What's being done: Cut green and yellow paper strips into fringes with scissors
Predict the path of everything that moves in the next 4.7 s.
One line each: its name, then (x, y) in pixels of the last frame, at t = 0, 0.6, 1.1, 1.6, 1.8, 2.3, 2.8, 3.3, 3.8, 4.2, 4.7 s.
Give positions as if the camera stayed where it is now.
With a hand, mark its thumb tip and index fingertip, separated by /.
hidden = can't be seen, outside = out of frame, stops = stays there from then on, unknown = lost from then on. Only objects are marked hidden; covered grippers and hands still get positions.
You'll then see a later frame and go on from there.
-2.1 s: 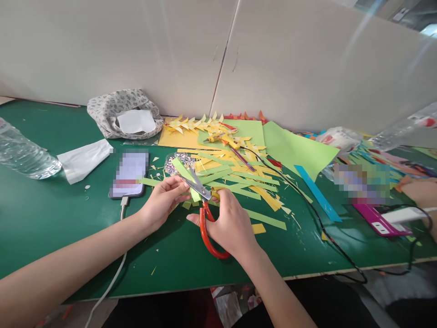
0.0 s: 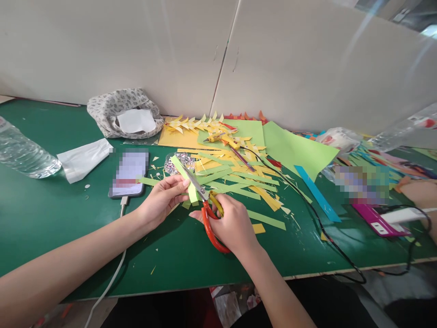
scissors with red and yellow handles: (206, 203) (207, 203) (222, 190) (217, 195) (216, 195) (219, 195) (219, 195) (218, 195) (217, 196) (212, 202) (206, 205)
light green paper strip: (187, 178) (191, 183) (194, 187) (194, 193) (194, 193) (195, 192) (195, 192) (195, 193) (194, 192) (192, 188) (192, 192)
left hand: (190, 183)/(189, 183) (193, 187)/(193, 187) (196, 190)/(193, 192) (188, 180)/(188, 182) (188, 180)/(187, 182) (187, 179)/(186, 180) (190, 183)/(189, 182) (189, 181)/(189, 182) stops
right hand: (196, 210)/(216, 213) (194, 210)/(216, 213) (200, 200)/(213, 199) (199, 209)/(210, 203) (199, 210)/(211, 204) (200, 207)/(211, 202) (199, 209)/(212, 202) (199, 207)/(212, 204) (199, 205)/(211, 204) (200, 206)/(216, 199) (194, 209)/(213, 204)

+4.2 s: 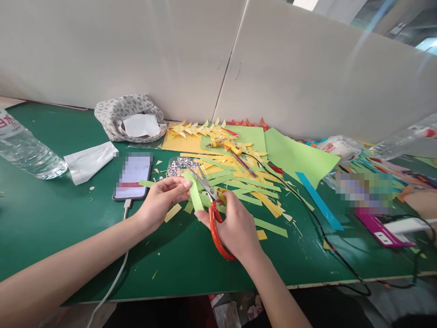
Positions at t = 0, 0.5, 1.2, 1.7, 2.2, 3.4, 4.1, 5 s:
scissors with red and yellow handles: (214, 207) (209, 210) (210, 210) (220, 202) (221, 203) (208, 210) (243, 187) (218, 171)
light green paper strip: (195, 193) (195, 197) (196, 197) (198, 202) (197, 200) (193, 195) (190, 205) (189, 211)
left hand: (190, 183)/(189, 185) (191, 185)/(189, 188) (192, 187)/(191, 188) (195, 191)/(193, 192) (192, 187)/(191, 189) (187, 183)/(186, 186) (191, 197)/(188, 193) (190, 199)/(193, 198)
right hand: (202, 211)/(218, 204) (197, 214)/(216, 209) (199, 214)/(219, 215) (203, 209)/(219, 213) (204, 208)/(217, 208) (197, 215)/(217, 214) (234, 191)/(242, 195) (216, 179)/(218, 175)

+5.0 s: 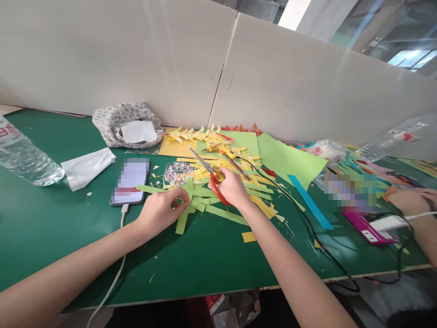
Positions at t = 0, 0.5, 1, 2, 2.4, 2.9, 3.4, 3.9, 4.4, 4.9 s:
scissors with red and yellow handles: (213, 175) (218, 173) (232, 179) (221, 201) (227, 201) (219, 202) (214, 202) (226, 198) (228, 197) (232, 195)
doubled light green paper strip: hidden hidden (195, 170) (191, 199) (201, 195) (198, 200) (195, 201) (197, 200) stops
left hand: (186, 203)/(189, 201) (186, 206)/(190, 210) (200, 209)/(200, 199) (196, 202)/(194, 194) (181, 187)/(184, 173) (195, 200)/(190, 181) (190, 194)/(186, 183) (189, 192)/(183, 194) stops
right hand: (211, 183)/(213, 179) (211, 183)/(216, 177) (207, 191)/(217, 184) (199, 216)/(210, 208) (202, 213)/(215, 206) (199, 213)/(210, 208) (196, 219)/(208, 210) (208, 213)/(218, 204) (207, 210)/(220, 203) (210, 207)/(221, 201)

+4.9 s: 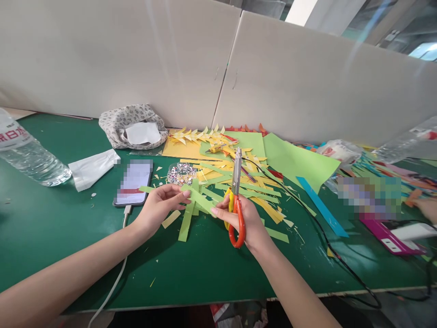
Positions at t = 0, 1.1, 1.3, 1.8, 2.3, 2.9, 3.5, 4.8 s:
scissors with red and yellow handles: (236, 198) (254, 192) (255, 191) (252, 191) (252, 191) (241, 196) (224, 204) (226, 206)
doubled light green paper strip: (200, 200) (209, 202) (205, 206) (210, 210) (209, 210) (209, 210) (201, 199) (197, 196)
left hand: (189, 192)/(185, 194) (194, 202)/(193, 200) (192, 195)/(198, 198) (201, 219)/(200, 215) (201, 216)/(200, 223) (205, 221)/(203, 232) (199, 208)/(196, 219) (200, 214)/(197, 222)
right hand: (212, 210)/(224, 204) (229, 195)/(240, 195) (227, 197)/(239, 195) (225, 198)/(237, 195) (226, 197)/(238, 193) (214, 201)/(229, 199) (201, 210)/(214, 207) (203, 214)/(215, 209)

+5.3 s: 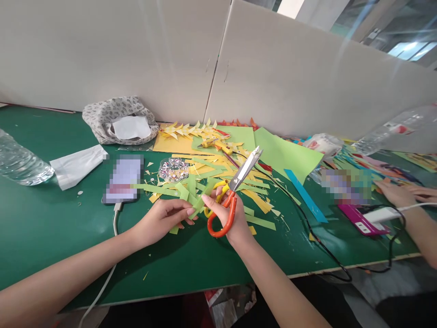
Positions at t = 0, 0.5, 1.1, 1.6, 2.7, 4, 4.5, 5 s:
scissors with red and yellow handles: (230, 193) (248, 186) (250, 183) (233, 192) (221, 196) stops
doubled light green paper strip: (202, 198) (206, 199) (206, 201) (205, 194) (196, 193) (189, 191) (186, 187) (186, 187)
left hand: (194, 210)/(196, 219) (192, 205)/(192, 214) (192, 207)/(192, 215) (193, 207)/(192, 214) (193, 208)/(190, 212) (193, 208)/(189, 212) (192, 205)/(188, 209) (192, 205)/(188, 208)
right hand: (204, 196)/(217, 195) (221, 187)/(233, 188) (222, 184)/(234, 186) (205, 196)/(218, 194) (195, 207)/(210, 199) (196, 205)/(209, 200) (196, 207)/(209, 200) (195, 209)/(207, 202)

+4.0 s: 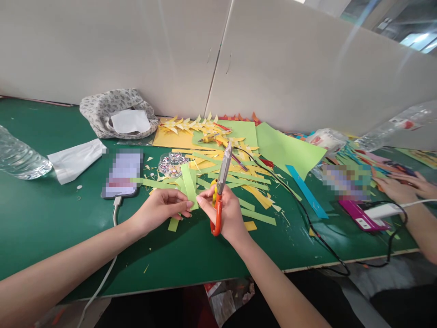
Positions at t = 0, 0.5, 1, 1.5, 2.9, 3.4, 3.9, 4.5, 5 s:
scissors with red and yellow handles: (220, 191) (220, 192) (219, 192) (219, 192) (203, 203) stops
doubled light green paper strip: (189, 186) (186, 182) (186, 181) (187, 181) (162, 169) (162, 168) (165, 167) stops
left hand: (194, 203)/(189, 207) (192, 200)/(188, 203) (193, 200)/(188, 203) (193, 201)/(189, 203) (182, 187)/(178, 189) (182, 186)/(178, 189) (183, 187)/(178, 188) (184, 188)/(179, 187) (181, 184)/(178, 189)
right hand: (197, 200)/(209, 194) (197, 201)/(210, 195) (196, 204)/(207, 196) (196, 206)/(208, 197) (192, 211)/(207, 199) (193, 211)/(207, 198) (192, 212)/(209, 204) stops

